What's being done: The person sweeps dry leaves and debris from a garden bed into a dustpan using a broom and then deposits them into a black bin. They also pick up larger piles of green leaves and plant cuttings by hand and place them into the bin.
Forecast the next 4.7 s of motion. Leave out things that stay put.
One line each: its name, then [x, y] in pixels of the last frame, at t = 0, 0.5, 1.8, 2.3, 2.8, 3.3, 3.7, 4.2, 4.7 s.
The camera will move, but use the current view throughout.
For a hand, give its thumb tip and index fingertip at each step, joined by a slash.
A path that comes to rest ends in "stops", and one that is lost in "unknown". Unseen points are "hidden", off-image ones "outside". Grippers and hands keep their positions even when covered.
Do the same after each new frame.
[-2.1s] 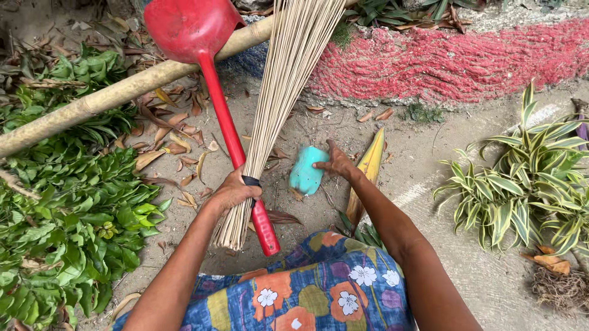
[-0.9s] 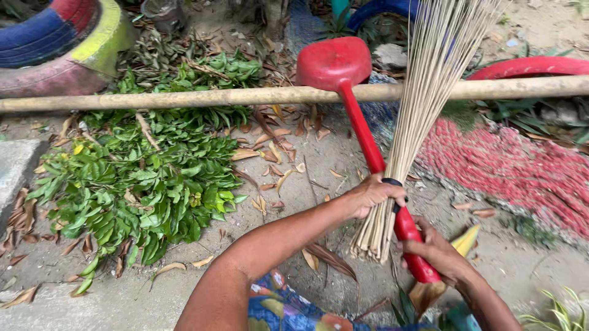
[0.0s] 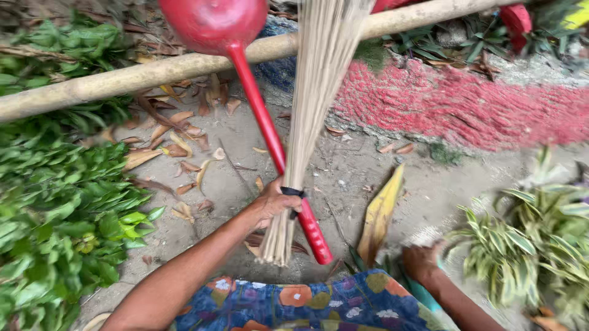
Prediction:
stick broom: [308, 110] [292, 115] hidden hidden hidden hidden outside outside outside
red long-handled dustpan: [250, 87] [262, 99] hidden hidden hidden outside outside outside outside
teal plastic pot: [421, 292] hidden [386, 262] [386, 262] [386, 262] [386, 262] [386, 262] hidden hidden
large bundle of leafy branches: [55, 221] [55, 221] [55, 221] [55, 221] [55, 221] [55, 221] [55, 221] [54, 196] [61, 172]
left hand: [303, 206]/[305, 191] [322, 206]/[320, 191] outside outside unknown
right hand: [407, 262]/[409, 254] [332, 182]/[327, 193] outside/[33, 300] outside outside outside [74, 174]/[86, 155] [37, 180]/[38, 168] [32, 192]/outside

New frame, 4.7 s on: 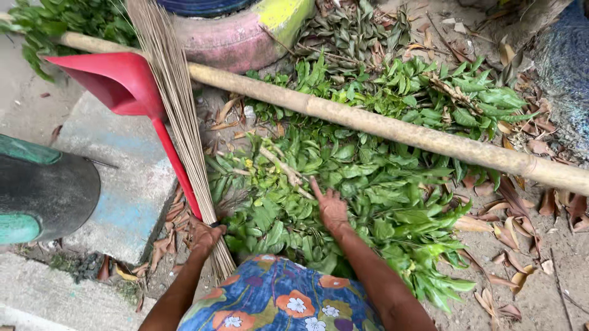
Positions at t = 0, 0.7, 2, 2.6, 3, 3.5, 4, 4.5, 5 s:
stick broom: [184, 133] [210, 132] stops
red long-handled dustpan: [161, 129] [181, 137] stops
large bundle of leafy branches: [350, 198] [445, 201] [501, 217] [474, 198] [407, 224] [395, 238] [397, 228] [385, 208] [378, 205]
left hand: [225, 227]/[191, 214] [282, 189]/[290, 169] [353, 210]/[379, 176] [361, 182]/[370, 182] [385, 191]/[388, 189] [371, 197]/[377, 190] [352, 211]/[362, 197] [346, 155]/[352, 150] [360, 127]/[352, 97]
right hand: [328, 205]/[315, 179] [447, 198]/[442, 181] [509, 209]/[528, 159] [500, 212]/[517, 160] [425, 215]/[419, 189] [421, 213]/[419, 198] [399, 204]/[397, 200] [382, 223]/[370, 194] [379, 159]/[391, 142]

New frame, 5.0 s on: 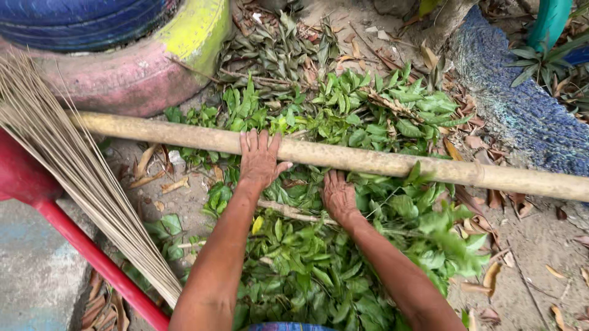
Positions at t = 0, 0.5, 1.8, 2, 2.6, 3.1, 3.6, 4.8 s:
large bundle of leafy branches: [331, 244] [331, 244] [348, 287] [345, 280] [339, 280] [339, 276] [350, 293] [101, 318]
left hand: [292, 165]/[277, 132] [288, 168]/[276, 136] [306, 274]/[290, 249] [302, 280]/[289, 256] [304, 276]/[302, 279] [311, 276]/[310, 269] [333, 272]/[341, 261] [245, 293]/[260, 256]
right hand: [320, 190]/[329, 169] [322, 179]/[332, 157] [350, 234]/[348, 221] [344, 227]/[345, 211] [325, 244]/[322, 220] [346, 247]/[351, 225] [353, 300]/[353, 246] [323, 286]/[307, 207]

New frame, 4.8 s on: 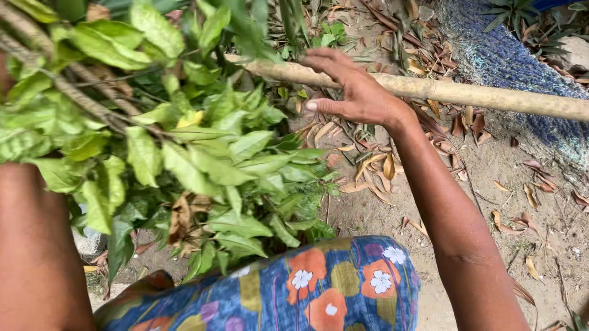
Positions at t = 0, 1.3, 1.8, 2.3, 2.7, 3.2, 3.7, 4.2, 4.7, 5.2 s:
stick broom: [151, 116] [151, 116] [151, 116] [151, 116] [151, 116] [160, 138] [146, 107] [120, 61] outside outside
red long-handled dustpan: [110, 117] [110, 117] [110, 117] [110, 117] [110, 117] [125, 131] [115, 112] [87, 70] outside [54, 77]
large bundle of leafy branches: [166, 138] [69, 231] outside outside outside stops
sprig with long dark leaves: hidden outside [181, 126] [256, 133] [280, 142] [309, 140] [309, 132] stops
small leafy green branch: hidden [205, 195] [205, 195] [205, 195] [205, 195] [333, 180] [341, 158] stops
left hand: [259, 166]/[272, 151] [206, 249]/[197, 249] [119, 304]/[107, 310] [57, 328]/outside [148, 244]/[138, 245] [228, 200]/[179, 198] [226, 173]/[214, 172] [205, 155]/[207, 159] [174, 163]/[160, 165] outside
right hand: [308, 112]/[301, 61] [275, 10]/[278, 24] [167, 139]/[166, 116] [283, 144]/[281, 121] [276, 189]/[267, 166] [333, 132]/[324, 120] [232, 206]/[246, 186] [237, 166]/[248, 163] [165, 188]/[182, 165] [342, 240]/[330, 229]

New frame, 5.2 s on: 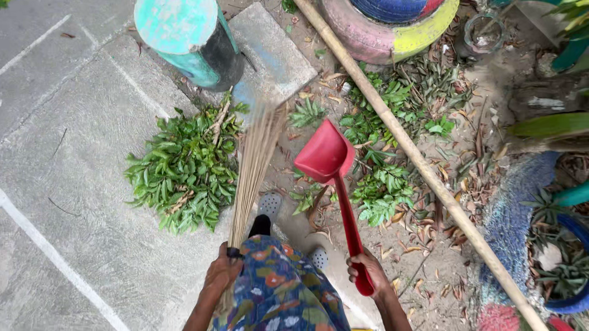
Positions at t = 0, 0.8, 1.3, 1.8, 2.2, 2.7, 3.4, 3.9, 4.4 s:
stick broom: [250, 184] [263, 219] [274, 218] [279, 305] outside outside [383, 222] [372, 266] [406, 229]
red long-handled dustpan: [341, 188] [368, 287] outside outside outside outside outside outside outside
small leafy green branch: [382, 193] [382, 193] [382, 193] [382, 193] [382, 193] [382, 193] [382, 193] [405, 224] [402, 214]
left hand: [243, 261]/[227, 245] [266, 252]/[256, 221] [269, 252]/[260, 221] [227, 325]/[226, 290] outside outside [312, 232]/[317, 205] [266, 230]/[284, 213] [331, 213]/[336, 199]
right hand: [354, 257]/[352, 247] [380, 325]/[374, 313] outside outside outside outside [370, 294]/[364, 291] [370, 274]/[366, 272] [373, 273]/[369, 273]

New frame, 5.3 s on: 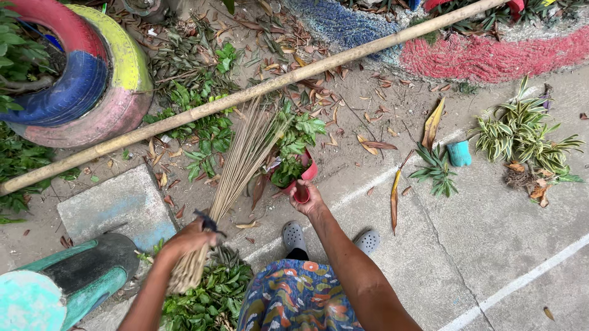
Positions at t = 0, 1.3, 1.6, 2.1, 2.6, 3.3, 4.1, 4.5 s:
stick broom: [230, 184] [393, 161] [525, 115] outside outside outside outside outside
red long-handled dustpan: [302, 177] [495, 143] outside outside outside outside outside outside
small leafy green branch: [296, 138] [544, 78] outside outside outside outside outside outside
left hand: [214, 247]/[205, 221] [352, 232]/[348, 197] [467, 189]/[461, 148] outside outside outside outside outside
right hand: [298, 182]/[297, 185] [490, 198]/[481, 193] outside outside outside outside outside outside

